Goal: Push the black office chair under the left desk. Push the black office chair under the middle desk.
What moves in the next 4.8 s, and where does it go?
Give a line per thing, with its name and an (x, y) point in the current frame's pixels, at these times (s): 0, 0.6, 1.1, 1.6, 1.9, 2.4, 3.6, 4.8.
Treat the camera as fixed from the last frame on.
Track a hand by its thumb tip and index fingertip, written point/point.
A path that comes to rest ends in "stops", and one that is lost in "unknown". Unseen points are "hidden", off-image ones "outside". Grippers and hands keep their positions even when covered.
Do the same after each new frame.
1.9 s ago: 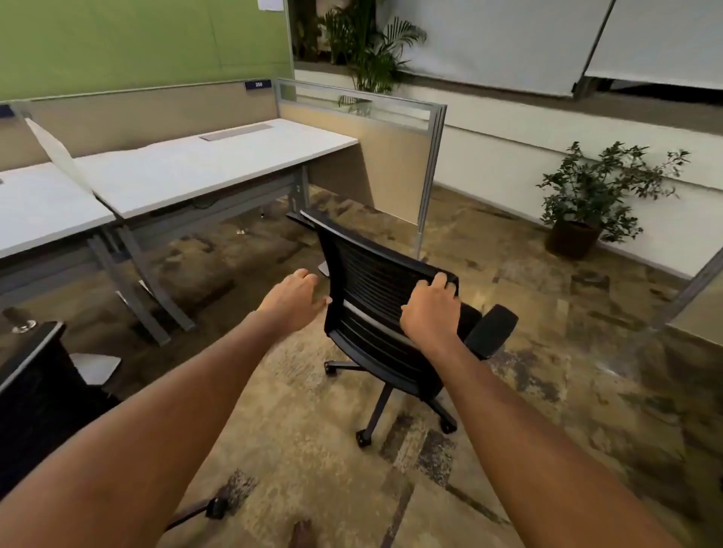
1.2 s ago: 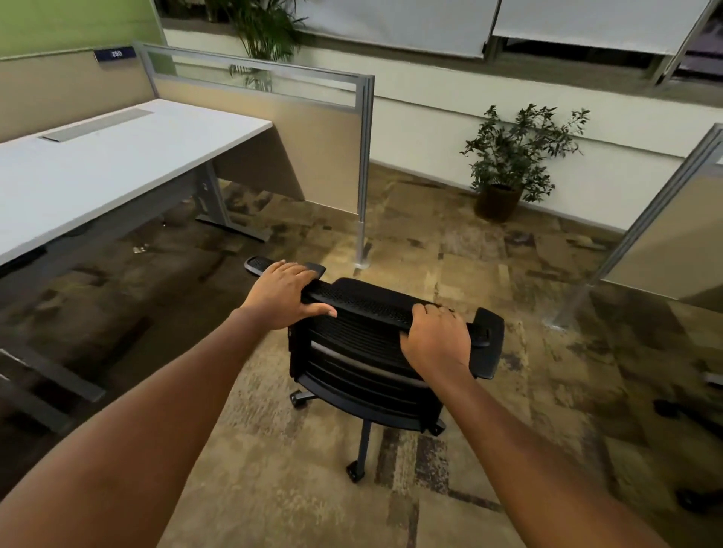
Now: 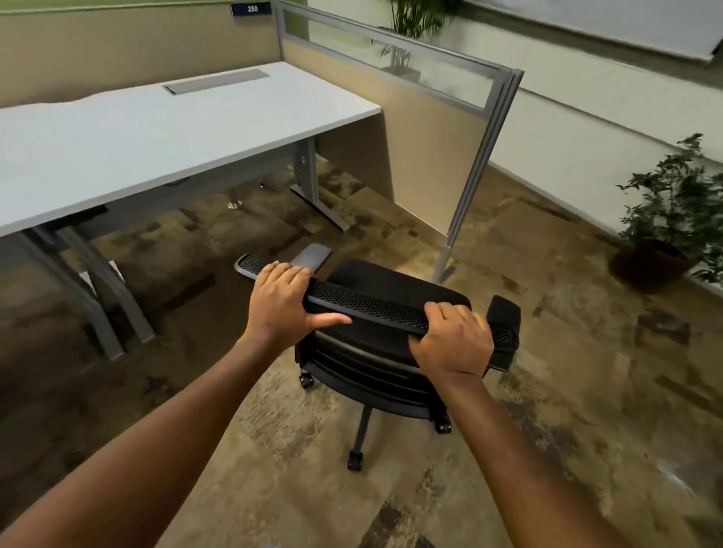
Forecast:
black mesh-back office chair: (375, 345) (326, 256) (278, 215) (265, 208) (269, 219) (295, 263) stops
left hand: (346, 310)/(306, 277) (308, 229)/(271, 213) (264, 189)/(235, 180) (253, 174)/(225, 171) (254, 189)/(228, 171) (300, 302)/(274, 286) outside unknown
right hand: (416, 336)/(431, 320) (365, 250)/(375, 235) (321, 207)/(328, 193) (313, 195)/(316, 174) (311, 211)/(319, 170) (337, 295)/(347, 265) outside unknown

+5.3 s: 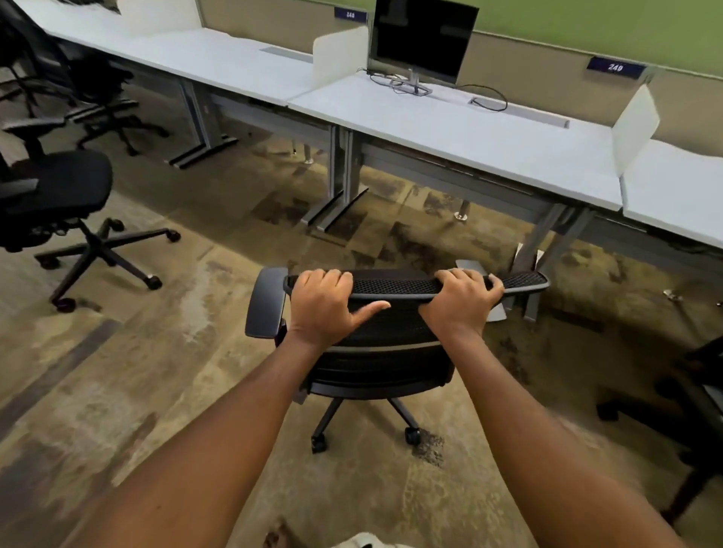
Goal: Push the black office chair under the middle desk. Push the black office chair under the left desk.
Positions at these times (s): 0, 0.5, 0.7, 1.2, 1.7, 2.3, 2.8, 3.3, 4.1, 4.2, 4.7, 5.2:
black mesh-back office chair: (384, 337) (356, 312) (352, 291) (349, 245) (349, 217) (344, 188) (342, 177) (262, 159) stops
left hand: (382, 298)/(340, 293) (338, 252)/(309, 236) (331, 225)/(304, 219) (328, 168)/(305, 166) (321, 138)/(311, 131) (313, 112)/(308, 101) (308, 118)/(300, 86) (281, 161)/(274, 147) (145, 239)/(145, 264) (106, 248)/(101, 274) outside outside
right hand: (426, 300)/(437, 284) (388, 260)/(394, 253) (377, 241)/(384, 231) (360, 188)/(366, 178) (351, 160)/(355, 143) (333, 134)/(344, 113) (327, 132)/(347, 107) (298, 170)/(311, 160) (174, 243)/(187, 231) (143, 251)/(158, 237) outside outside

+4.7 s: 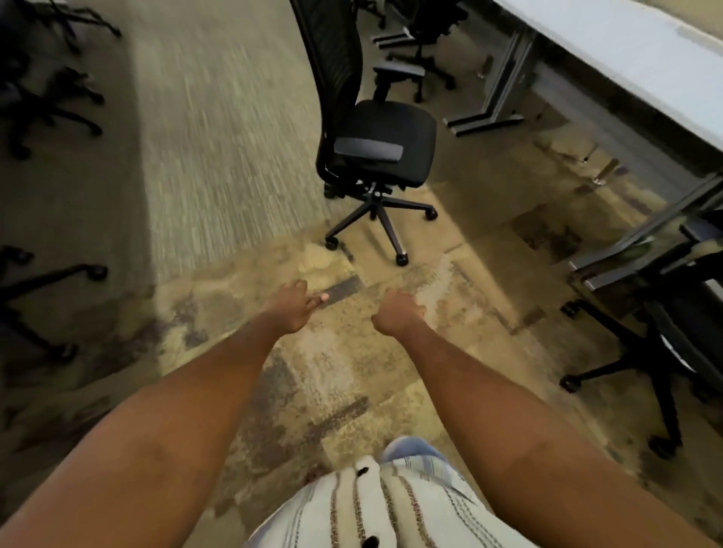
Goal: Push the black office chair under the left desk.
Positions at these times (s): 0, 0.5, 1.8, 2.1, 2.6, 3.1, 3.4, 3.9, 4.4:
black mesh-back office chair: (367, 130) (367, 130) (367, 130) (363, 115) (368, 119) (381, 112) (400, 111) (443, 101) (474, 95)
left hand: (320, 292)/(300, 284) (236, 209)/(216, 203) (240, 14)/(248, 8) outside outside outside outside outside (480, 14)/outside
right hand: (373, 310)/(389, 292) (259, 223)/(275, 213) outside outside outside outside outside/(387, 5) (456, 19)/(467, 17) (489, 39)/(516, 13)

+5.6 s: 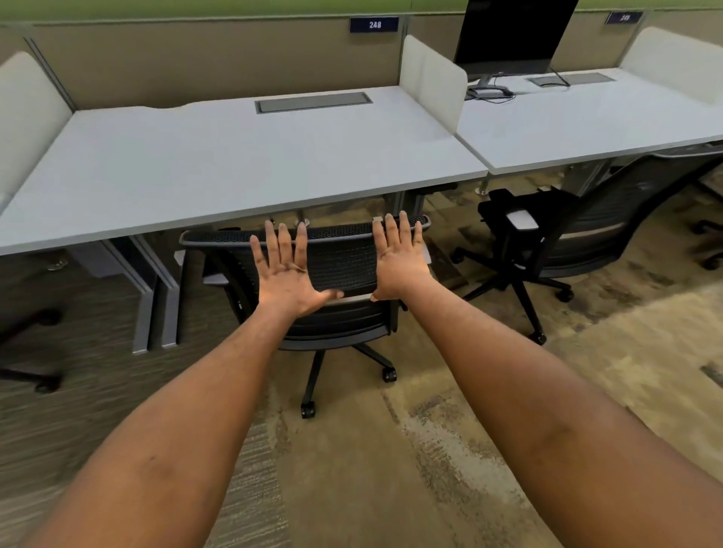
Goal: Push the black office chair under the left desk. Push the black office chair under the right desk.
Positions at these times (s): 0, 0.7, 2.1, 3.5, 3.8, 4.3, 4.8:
black mesh-back office chair: (322, 288) (335, 295) hidden hidden hidden hidden hidden
left hand: (342, 291)/(292, 223) (465, 344)/(457, 308) outside outside outside outside outside
right hand: (372, 290)/(378, 218) (498, 355)/(519, 320) outside outside outside outside outside

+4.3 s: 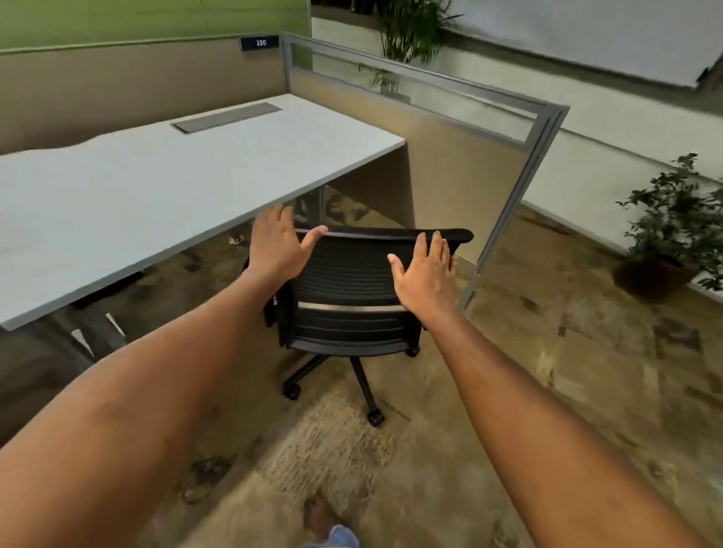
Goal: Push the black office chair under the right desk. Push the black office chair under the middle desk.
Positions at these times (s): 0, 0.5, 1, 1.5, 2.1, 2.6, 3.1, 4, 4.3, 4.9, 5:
black mesh-back office chair: (352, 299) (347, 297) (327, 278) (330, 265) (309, 255) (289, 245) (284, 247) (268, 276) stops
left hand: (323, 226)/(292, 217) (323, 211)/(293, 223) (322, 205)/(286, 211) (349, 182)/(315, 201) (329, 164)/(296, 187) (307, 154)/(271, 176) (295, 155)/(260, 172) (291, 274)/(258, 268) (221, 358)/(183, 360) outside outside
right hand: (393, 254)/(426, 232) (378, 219)/(396, 214) (360, 203)/(377, 198) (377, 172)/(378, 169) (353, 156)/(352, 152) (329, 152)/(331, 143) (322, 155)/(325, 143) (307, 250)/(306, 239) (240, 333)/(238, 322) outside outside

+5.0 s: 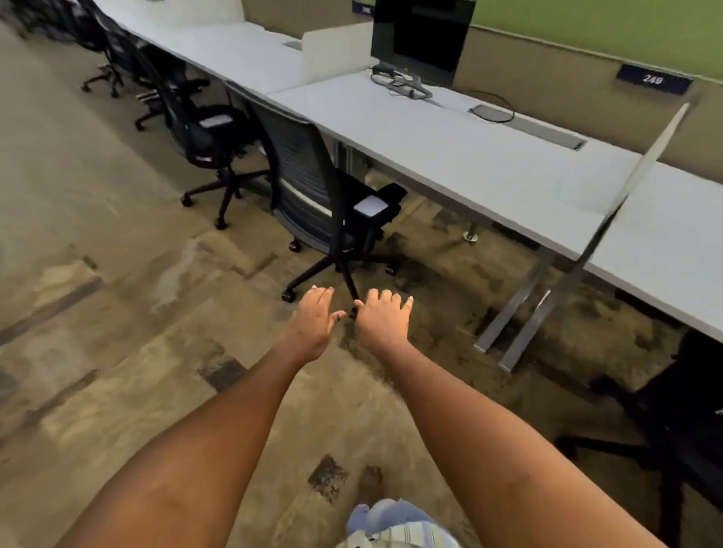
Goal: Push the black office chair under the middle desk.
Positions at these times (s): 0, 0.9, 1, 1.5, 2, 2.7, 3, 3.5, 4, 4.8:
black mesh-back office chair: (314, 194) (314, 194) (314, 194) (314, 194) (315, 193) (320, 186) (322, 182) (328, 176) (338, 167) (337, 151)
left hand: (339, 312)/(328, 291) (239, 150)/(236, 140) (239, 139)/(237, 129) (235, 106)/(234, 85) (246, 97)/(254, 86) (268, 99)/(275, 88) (275, 99)/(283, 89) (290, 101)/(297, 91) (308, 101)/(315, 91) (319, 103)/(325, 93)
right hand: (361, 301)/(374, 297) (246, 131)/(266, 127) (246, 120)/(267, 117) (245, 106)/(269, 96) (278, 114)/(289, 108) (309, 122)/(318, 113) (316, 125)/(326, 114) (333, 127)/(342, 116) (353, 123)/(360, 118) (363, 126)/(367, 118)

